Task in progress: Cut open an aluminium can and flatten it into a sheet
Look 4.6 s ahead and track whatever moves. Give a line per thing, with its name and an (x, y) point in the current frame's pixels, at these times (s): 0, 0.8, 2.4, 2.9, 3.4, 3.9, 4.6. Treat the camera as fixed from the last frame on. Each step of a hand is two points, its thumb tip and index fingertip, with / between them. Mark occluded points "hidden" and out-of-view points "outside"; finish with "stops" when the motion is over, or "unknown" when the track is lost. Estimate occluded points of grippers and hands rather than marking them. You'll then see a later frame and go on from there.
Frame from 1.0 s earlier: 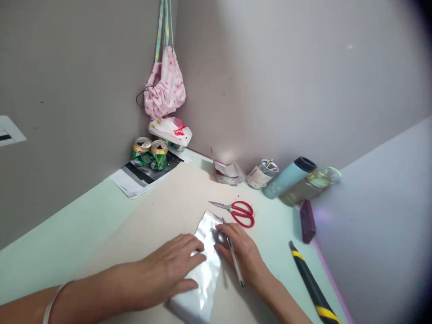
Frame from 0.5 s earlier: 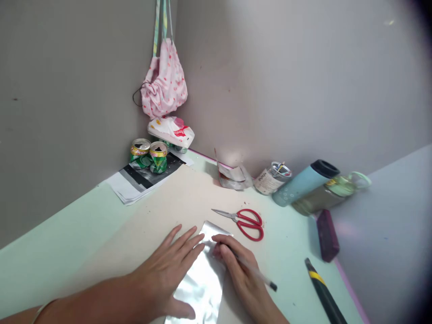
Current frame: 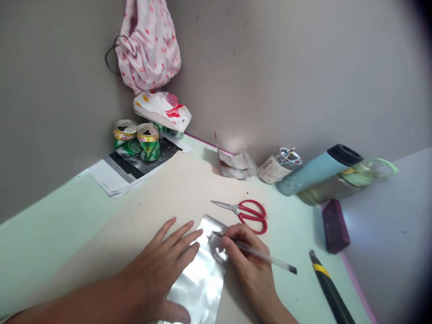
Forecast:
clear pen with black ends: (257, 253) (246, 247) (201, 198) (258, 252) (247, 248) (245, 250) (243, 250)
left hand: (177, 322)/(200, 251) (180, 308)/(200, 254) (190, 258)/(208, 225) (187, 303)/(207, 242) (181, 313)/(201, 241) (185, 310)/(200, 241) (176, 315)/(201, 242)
right hand: (225, 235)/(227, 243) (225, 228)/(225, 236) (145, 161)/(114, 188) (233, 232)/(233, 242) (228, 228)/(227, 241) (227, 229)/(225, 241) (224, 230)/(223, 242)

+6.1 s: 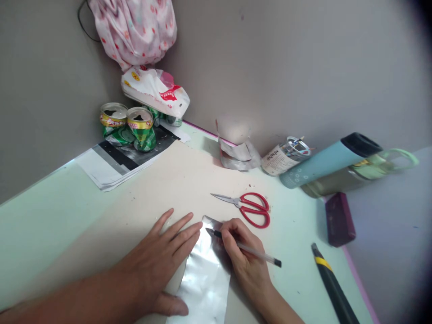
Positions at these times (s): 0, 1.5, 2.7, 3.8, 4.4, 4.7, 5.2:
flattened aluminium sheet: (205, 277) (205, 277) (205, 277) (205, 277) (205, 277) (205, 277) (173, 282)
clear pen with black ends: (246, 248) (243, 251) (241, 254) (242, 253) (259, 254) (262, 258) (234, 292)
left hand: (181, 309)/(202, 237) (178, 307)/(201, 237) (186, 307)/(199, 236) (184, 306)/(200, 236) (182, 305)/(201, 235) (181, 306)/(201, 237) (172, 271)/(197, 264)
right hand: (224, 228)/(224, 241) (221, 236)/(223, 250) (219, 244)/(223, 257) (220, 237)/(222, 250) (233, 228)/(228, 234) (240, 226)/(232, 217) (225, 267)/(218, 253)

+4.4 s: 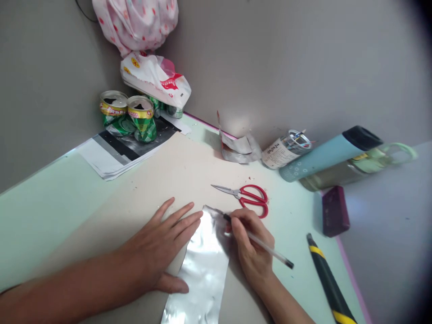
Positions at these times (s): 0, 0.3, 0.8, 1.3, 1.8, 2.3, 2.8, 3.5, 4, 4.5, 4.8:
flattened aluminium sheet: (201, 268) (201, 268) (173, 269) (161, 251) (162, 252) (162, 252) (162, 252) (162, 252) (179, 227) (189, 247) (189, 247)
clear pen with black ends: (257, 240) (260, 244) (233, 274) (267, 269) (260, 265) (257, 267) (258, 267) (258, 272) (231, 296) outside (272, 268)
left hand: (184, 285)/(201, 224) (183, 287)/(202, 225) (175, 255)/(198, 248) (193, 287)/(204, 257) (193, 289)/(211, 254) (194, 289)/(212, 255) (193, 289)/(211, 255) (193, 291)/(213, 256) (188, 279)/(203, 260) (181, 277)/(197, 231) (183, 276)/(199, 221)
right hand: (233, 217)/(228, 222) (240, 215)/(232, 206) (224, 252)/(218, 239) (236, 245)/(227, 249) (231, 241)/(233, 253) (228, 242)/(230, 255) (229, 242)/(232, 255) (233, 245)/(225, 234) (217, 265)/(209, 249) (228, 309)/(210, 295) (234, 242)/(236, 254)

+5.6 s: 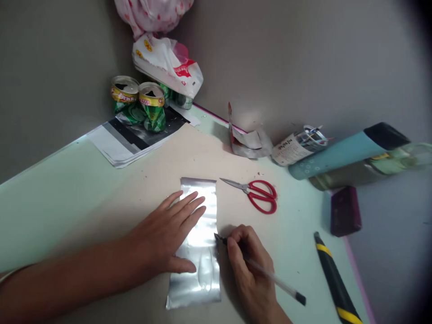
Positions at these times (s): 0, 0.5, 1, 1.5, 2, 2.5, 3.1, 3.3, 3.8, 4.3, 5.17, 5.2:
right hand: (231, 236)/(234, 252) (231, 236)/(232, 253) (227, 240)/(231, 255) (226, 243)/(230, 258) (225, 243)/(230, 258) (229, 238)/(234, 252) (234, 235)/(236, 250) (233, 234)/(236, 250) (232, 234)/(236, 250) (226, 240)/(231, 255) (223, 244)/(230, 258) (223, 244)/(230, 258)

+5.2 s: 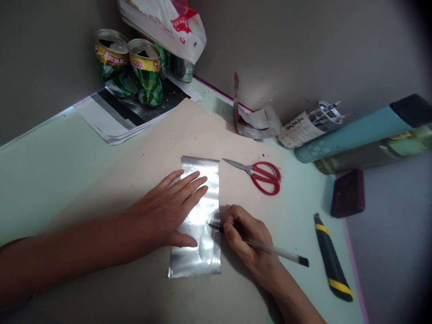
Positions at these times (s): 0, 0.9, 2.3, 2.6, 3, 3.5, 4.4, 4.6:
flattened aluminium sheet: (197, 215) (197, 215) (197, 215) (197, 215) (197, 215) (197, 215) (207, 239) (200, 239)
clear pen with black ends: (259, 244) (256, 244) (261, 246) (258, 246) (259, 244) (265, 223) (249, 223) (253, 229)
left hand: (195, 241)/(207, 190) (195, 240)/(207, 192) (193, 242)/(206, 191) (194, 240)/(206, 191) (195, 241)/(206, 191) (195, 239)/(207, 191) (194, 247)/(191, 246) (194, 230)/(203, 229)
right hand: (226, 222)/(233, 235) (226, 220)/(230, 232) (233, 214)/(236, 228) (228, 218)/(233, 231) (229, 217)/(233, 230) (237, 209)/(238, 219) (238, 204)/(229, 195) (236, 203)/(225, 190)

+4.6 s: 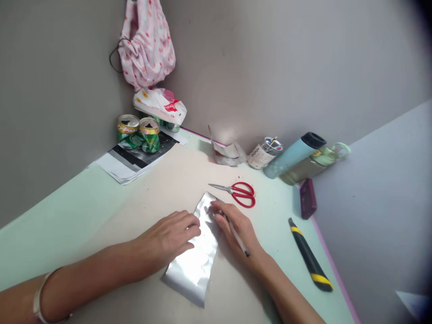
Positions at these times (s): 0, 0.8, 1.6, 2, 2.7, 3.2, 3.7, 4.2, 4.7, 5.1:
clear pen with black ends: (234, 231) (235, 228) (234, 228) (234, 227) (242, 216) (235, 225) (233, 226) (233, 226) (234, 226) (237, 227)
left hand: (192, 243)/(199, 240) (198, 247)/(203, 212) (197, 245)/(203, 212) (193, 244)/(203, 212) (197, 245)/(203, 213) (202, 250)/(202, 215) (202, 249)/(202, 215) (200, 249)/(202, 214) stops
right hand: (219, 214)/(211, 206) (214, 217)/(217, 224) (212, 221)/(217, 226) (213, 223)/(218, 228) (219, 213)/(224, 219) (213, 216)/(217, 224) (211, 216)/(216, 224) (210, 221)/(217, 228) (213, 224)/(220, 230) (215, 225)/(222, 231)

